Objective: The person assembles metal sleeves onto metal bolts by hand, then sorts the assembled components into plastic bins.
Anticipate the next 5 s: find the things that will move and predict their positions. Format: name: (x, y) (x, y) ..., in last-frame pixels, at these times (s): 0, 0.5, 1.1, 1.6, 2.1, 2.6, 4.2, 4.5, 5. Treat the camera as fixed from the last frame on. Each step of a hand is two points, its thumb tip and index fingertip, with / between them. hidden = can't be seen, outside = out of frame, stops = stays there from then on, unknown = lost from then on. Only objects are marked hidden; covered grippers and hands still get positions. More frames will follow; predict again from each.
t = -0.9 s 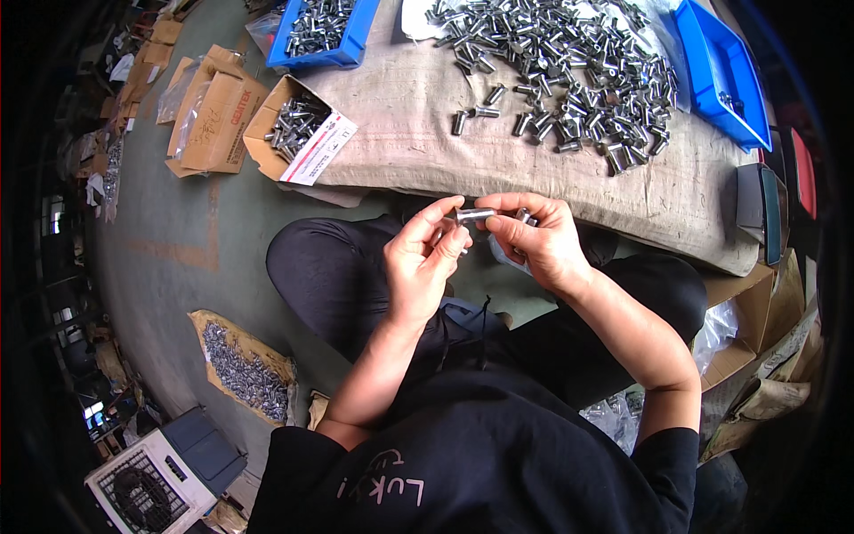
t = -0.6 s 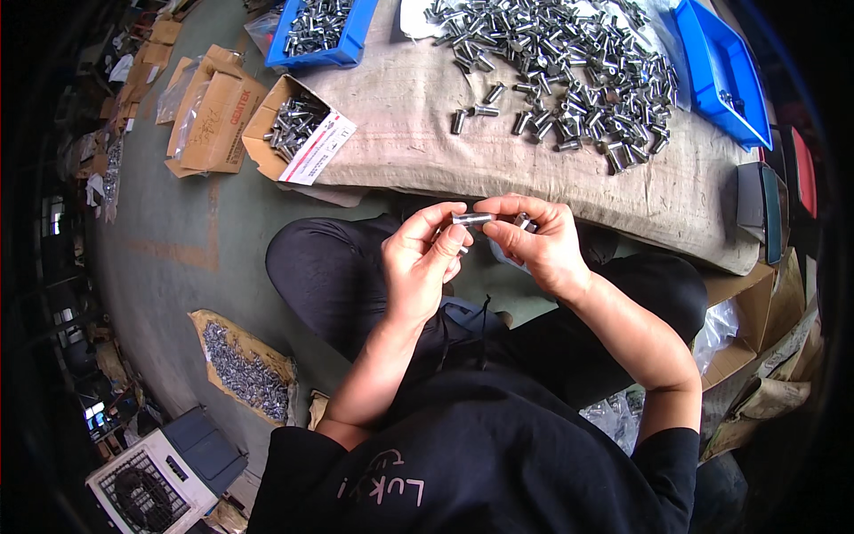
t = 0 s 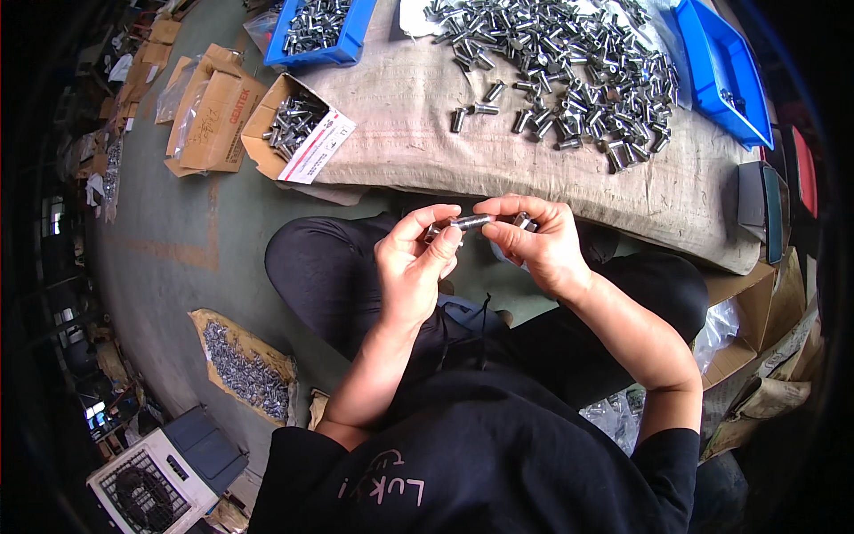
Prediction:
silver flat-head metal bolt: (432, 234) (435, 233) (437, 231) (455, 227) (471, 224) (467, 225) (472, 226) (471, 227) (495, 237)
handful of silver metal bolts: (524, 223) (525, 223) (526, 221) (520, 249) (520, 239) (518, 239) (518, 238) (518, 238) (516, 252)
right hand: (487, 231)/(480, 211) (487, 233)/(480, 213) (488, 231)/(481, 212) (491, 224)/(480, 227) (487, 236)/(483, 217) (485, 240)/(478, 217) (485, 240)/(480, 217) (485, 238)/(480, 217) (503, 213)/(493, 223)

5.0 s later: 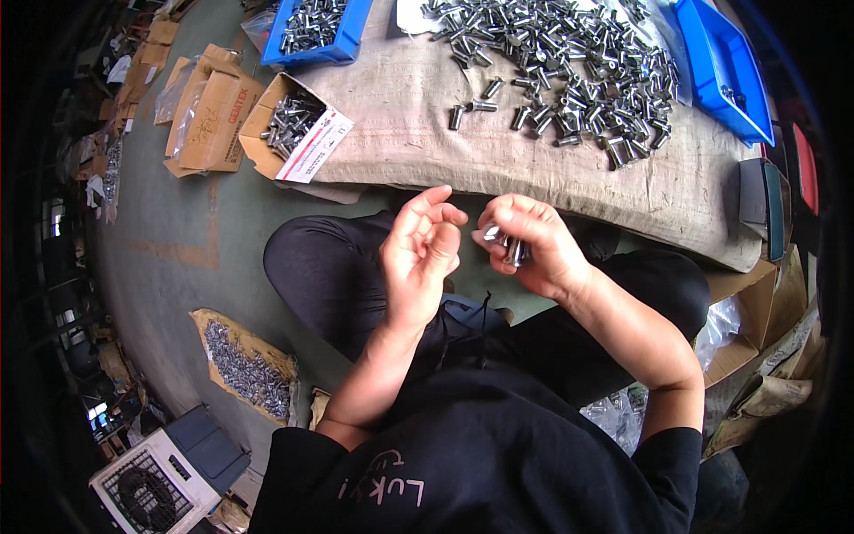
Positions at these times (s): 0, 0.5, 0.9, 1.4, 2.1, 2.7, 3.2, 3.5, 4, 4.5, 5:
silver flat-head metal bolt: hidden (444, 246) (461, 253) (473, 219) (472, 216) (471, 218) (471, 217) (471, 221) (476, 220) (471, 219) hidden
handful of silver metal bolts: (515, 250) (496, 265) (500, 256) (516, 228) (521, 232) (520, 234) (518, 234) (518, 233) (520, 233) (518, 233) (531, 230)
left hand: (455, 224)/(451, 195) (428, 204)/(428, 175) (454, 216)/(452, 180) (454, 221)/(457, 207) (456, 222)/(458, 198) (452, 219)/(454, 200) (456, 220)/(455, 201) (455, 226)/(454, 211) (460, 226)/(456, 208) (459, 222)/(460, 213) (490, 249)/(481, 212)
right hand: (502, 210)/(491, 221) (460, 265)/(459, 258) (468, 256)/(463, 251) (479, 236)/(483, 224) (492, 222)/(484, 209) (491, 223)/(483, 210) (490, 222)/(482, 211) (489, 224)/(481, 213) (492, 217)/(484, 209) (491, 222)/(481, 209) (540, 193)/(518, 200)

